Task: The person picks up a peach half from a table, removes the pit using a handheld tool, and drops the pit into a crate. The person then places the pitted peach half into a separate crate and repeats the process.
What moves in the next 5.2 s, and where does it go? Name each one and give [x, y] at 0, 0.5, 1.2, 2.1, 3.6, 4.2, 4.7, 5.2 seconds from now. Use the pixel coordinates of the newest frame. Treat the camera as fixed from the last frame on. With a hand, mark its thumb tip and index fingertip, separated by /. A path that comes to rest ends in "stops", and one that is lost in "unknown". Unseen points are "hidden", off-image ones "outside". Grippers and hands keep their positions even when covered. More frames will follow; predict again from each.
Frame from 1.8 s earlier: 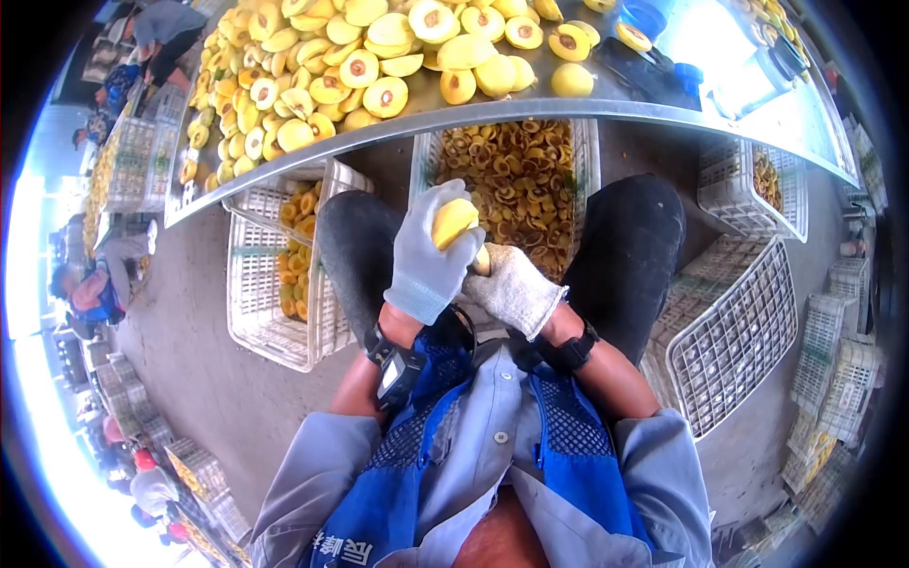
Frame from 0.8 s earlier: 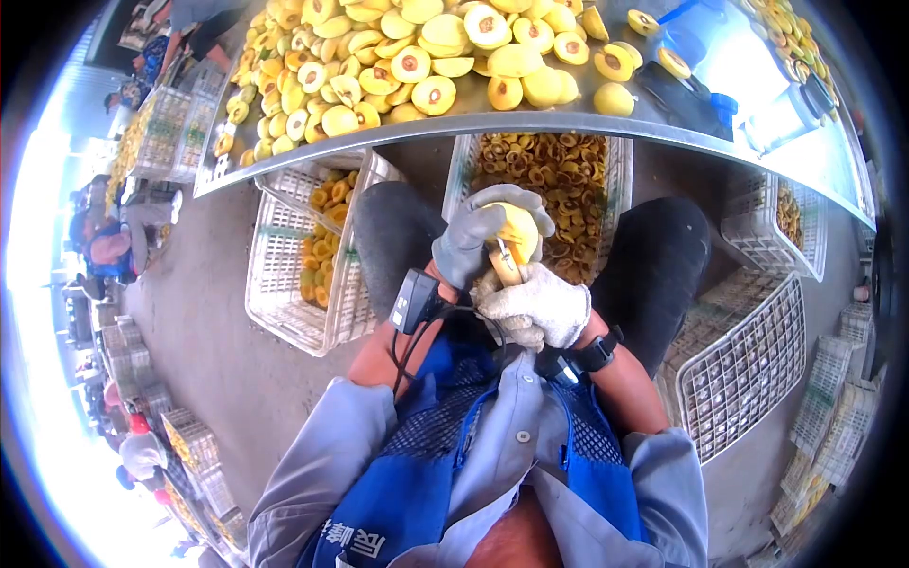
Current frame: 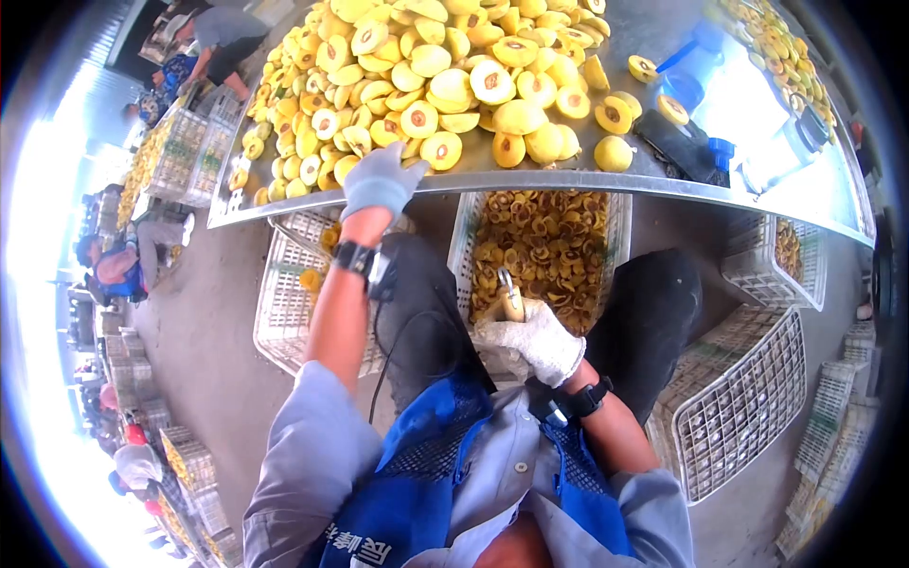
wooden-handled pitting tool: [511, 301] [508, 294] [535, 274] [553, 273] [514, 298] [510, 308] [503, 312] [502, 314]
yellow peach half: [442, 151] [466, 149] [524, 233] [498, 266] [503, 265] [496, 273] [496, 282] [504, 289]
left hand: [425, 160]/[403, 158] [469, 158]/[444, 154] [518, 242]/[505, 203] [503, 284]/[502, 257] [498, 273]/[491, 233] [516, 293]/[506, 246] [513, 284]/[519, 267] [516, 272]/[523, 274]
right hand: [485, 334]/[484, 337] [480, 322]/[482, 326] [516, 286]/[524, 284] [516, 288]/[517, 280] [489, 322]/[488, 315] [487, 324]/[484, 315] [485, 340]/[483, 336] [482, 348]/[492, 347]

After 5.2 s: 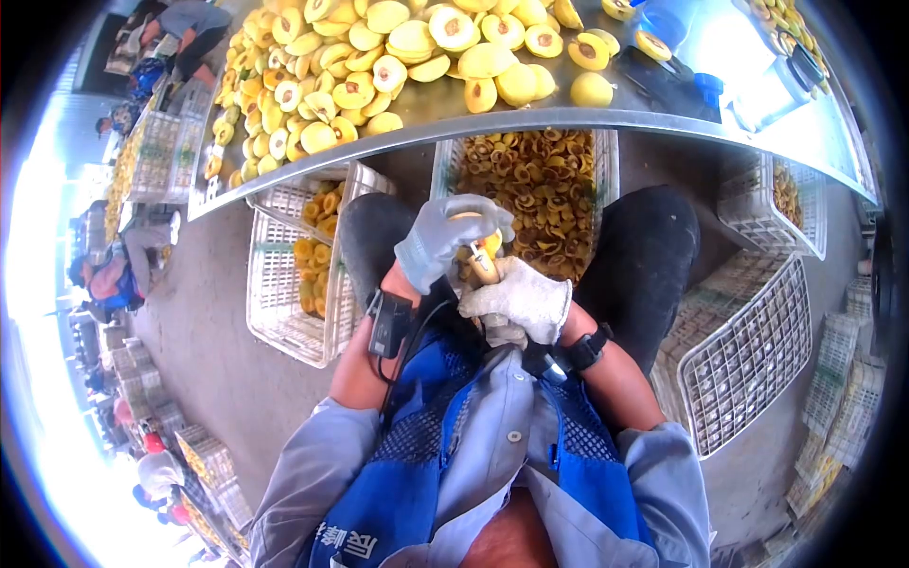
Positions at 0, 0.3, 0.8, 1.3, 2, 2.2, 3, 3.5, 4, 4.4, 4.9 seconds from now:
wooden-handled pitting tool: [483, 266] [481, 268] [475, 270] [473, 273] [476, 272] [479, 263] [482, 249] [491, 239] [502, 233] [520, 221] [540, 212]
yellow peach half: [480, 237] [479, 240] [476, 246] [474, 248] [442, 218] [320, 211] hidden hidden hidden hidden hidden
yellow peach half: hidden hidden hidden hidden hidden hidden [303, 108] [445, 179] [478, 198] [466, 193] [492, 214]
left hand: [492, 219]/[502, 221] [483, 222]/[500, 222] [481, 215]/[497, 223] [472, 213]/[493, 223] [408, 181]/[450, 182] [341, 195]/[329, 186] [312, 117]/[296, 102] [445, 180]/[441, 164] [481, 207]/[461, 183] [469, 206]/[447, 169] [482, 234]/[481, 186]
right hand: [465, 304]/[476, 302] [466, 305]/[476, 305] [461, 306]/[468, 306] [460, 308]/[466, 308] [450, 316]/[456, 313] [454, 303]/[456, 299] [457, 279]/[457, 280] [464, 264]/[467, 257] [468, 254]/[470, 245] [482, 236]/[482, 233] [505, 224]/[501, 227]

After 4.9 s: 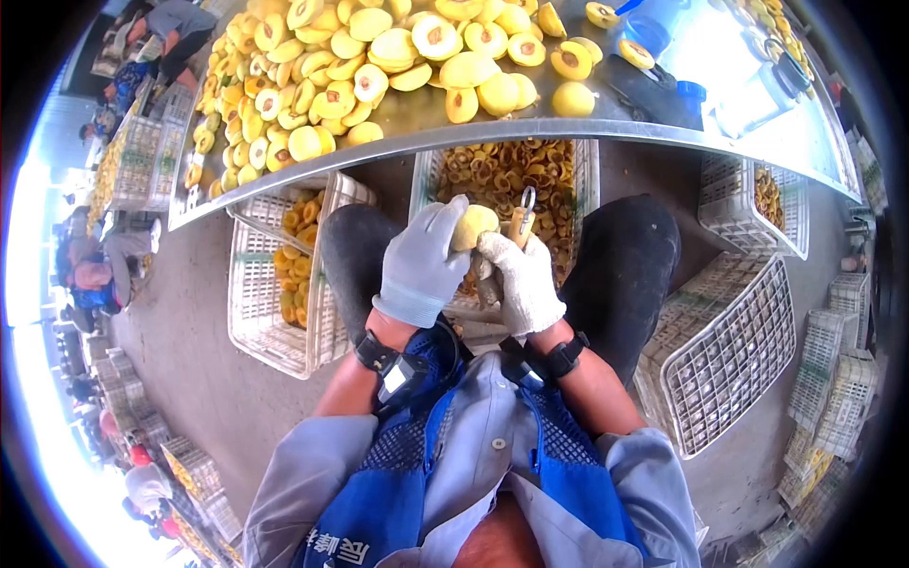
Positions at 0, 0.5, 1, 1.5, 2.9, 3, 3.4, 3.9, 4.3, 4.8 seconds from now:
wooden-handled pitting tool: [521, 224] [515, 225] [474, 246] [471, 267] [450, 296] [450, 306] [454, 272] [462, 263] [463, 257] [472, 264]
yellow peach half: [473, 227] [458, 232] [439, 226] [444, 232] [448, 264] [434, 256] [282, 236] hidden hidden hidden
yellow peach half: [304, 143] [304, 143] [304, 143] [304, 143] [304, 143] [304, 143] [304, 143] [304, 140] [417, 222] [447, 229]
left hand: [463, 247]/[462, 199] [460, 241]/[453, 202] [451, 230]/[431, 185] [472, 242]/[443, 194] [440, 252]/[464, 240] [407, 237]/[444, 223] [282, 197]/[265, 183] [301, 133]/[296, 114] [386, 192]/[430, 174] [473, 237]/[460, 193]
right hand: [487, 237]/[482, 240] [483, 232]/[480, 231] [456, 267]/[463, 253] [446, 283]/[443, 275] [438, 342]/[440, 337] [435, 353]/[438, 349] [433, 318]/[435, 313] [438, 298]/[440, 301] [443, 284]/[445, 277] [449, 275]/[452, 277]

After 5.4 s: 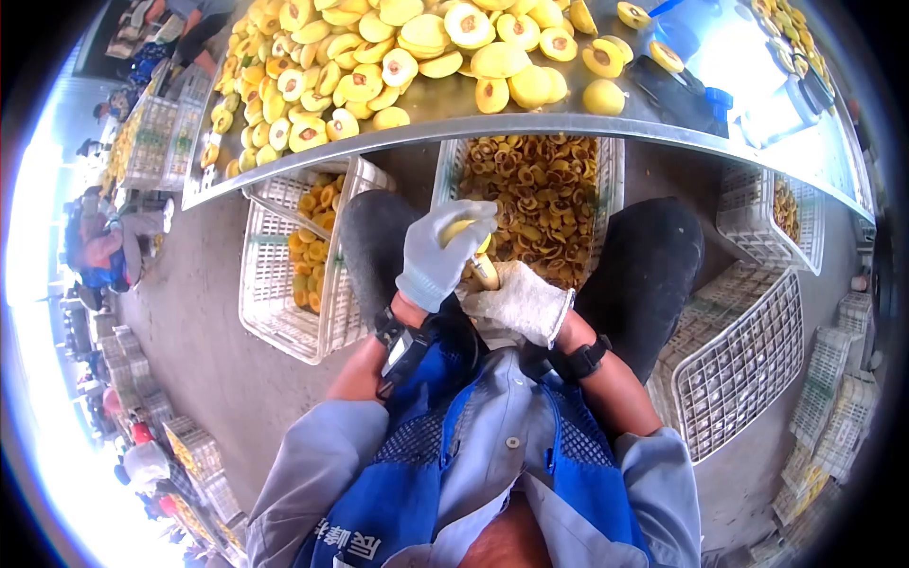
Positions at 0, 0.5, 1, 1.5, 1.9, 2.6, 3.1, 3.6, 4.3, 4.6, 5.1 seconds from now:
wooden-handled pitting tool: [484, 270] [480, 276] [478, 287] [475, 288] [475, 291] [524, 278] [577, 251] [601, 241] [544, 242] [526, 260] [507, 275]
yellow peach half: [464, 234] [466, 247] [454, 255] [465, 258] [476, 267] [262, 248] hidden hidden hidden hidden hidden
yellow peach half: [604, 98] [604, 98] [604, 98] [604, 98] [604, 98] [604, 98] [604, 98] [599, 77] [531, 217] [506, 218] [498, 241]
left hand: [485, 226]/[490, 210] [483, 232]/[487, 217] [476, 261]/[470, 224] [474, 247]/[483, 235] [480, 241]/[496, 239] [280, 229]/[264, 213] [613, 110]/[595, 87] [621, 70]/[615, 59] [544, 207]/[555, 174] [535, 235]/[532, 190] [518, 231]/[533, 225]
right hand: [469, 301]/[469, 301] [471, 313]/[473, 310] [462, 323]/[463, 319] [463, 329]/[467, 322] [464, 336]/[471, 326] [492, 319]/[494, 314] [539, 276]/[535, 271] [565, 250]/[560, 248] [518, 261]/[522, 253] [498, 277]/[496, 272] [488, 308]/[484, 303]

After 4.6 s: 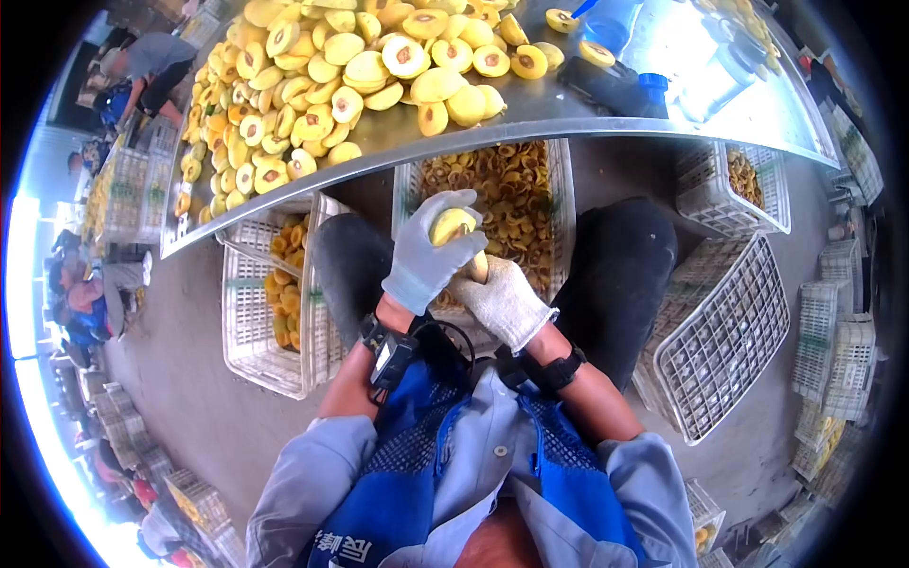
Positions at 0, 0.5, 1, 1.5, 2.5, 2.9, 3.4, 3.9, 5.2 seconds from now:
wooden-handled pitting tool: [477, 264] [462, 281] [450, 286] [456, 267] [480, 238] [474, 244] [456, 262] [451, 276] [448, 257]
yellow peach half: [453, 229] [448, 251] [455, 248] hidden hidden hidden hidden hidden hidden
yellow peach half: [432, 118] [432, 118] [432, 118] [432, 118] [448, 173] [456, 211] [438, 233] [441, 245] hidden
left hand: [479, 239]/[472, 197] [461, 237]/[477, 230] [429, 220]/[469, 215] [338, 187]/[323, 168] [446, 170]/[435, 143] [451, 219]/[448, 184] [431, 223]/[443, 206] [440, 201]/[463, 234] [321, 136]/[303, 131]
right hand: [452, 283]/[452, 280] [447, 314]/[444, 311] [440, 328]/[443, 327] [431, 303]/[432, 300] [462, 257]/[471, 250] [464, 260]/[474, 257] [439, 288]/[442, 288] [437, 310]/[440, 310] [428, 287]/[429, 286]

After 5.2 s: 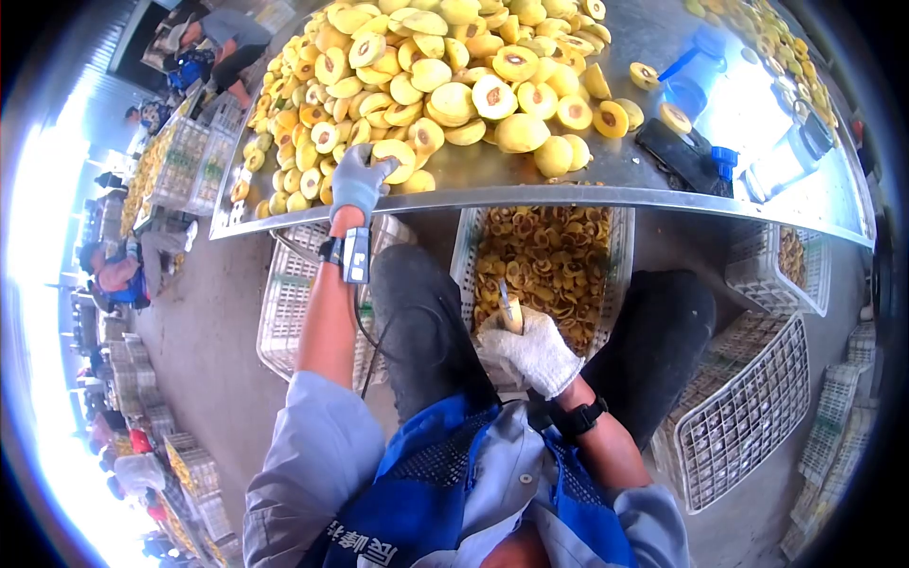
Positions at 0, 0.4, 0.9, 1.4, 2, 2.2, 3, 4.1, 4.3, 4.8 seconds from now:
wooden-handled pitting tool: [510, 312] [541, 289] [548, 292] [540, 296] [518, 307] [515, 313] [504, 336] stops
yellow peach half: [393, 160] [499, 272] [522, 300] [497, 281] [503, 286] [500, 292] [493, 308] [500, 314] [499, 309] [507, 315]
left hand: [398, 162]/[378, 152] [494, 273]/[488, 234] [520, 327]/[525, 265] [505, 300]/[488, 241] [506, 308]/[498, 243] [513, 316]/[498, 246] [506, 323]/[497, 271] [517, 292]/[516, 292] [514, 289]/[516, 284] [494, 285]/[518, 279]
right hand: [486, 338]/[486, 336] [511, 302]/[511, 298] [523, 301]/[512, 296] [508, 314]/[511, 307] [504, 322]/[517, 318] [504, 327]/[517, 324] [496, 349]/[504, 353] [484, 366]/[483, 361] [485, 369]/[486, 366] [482, 378]/[485, 374]

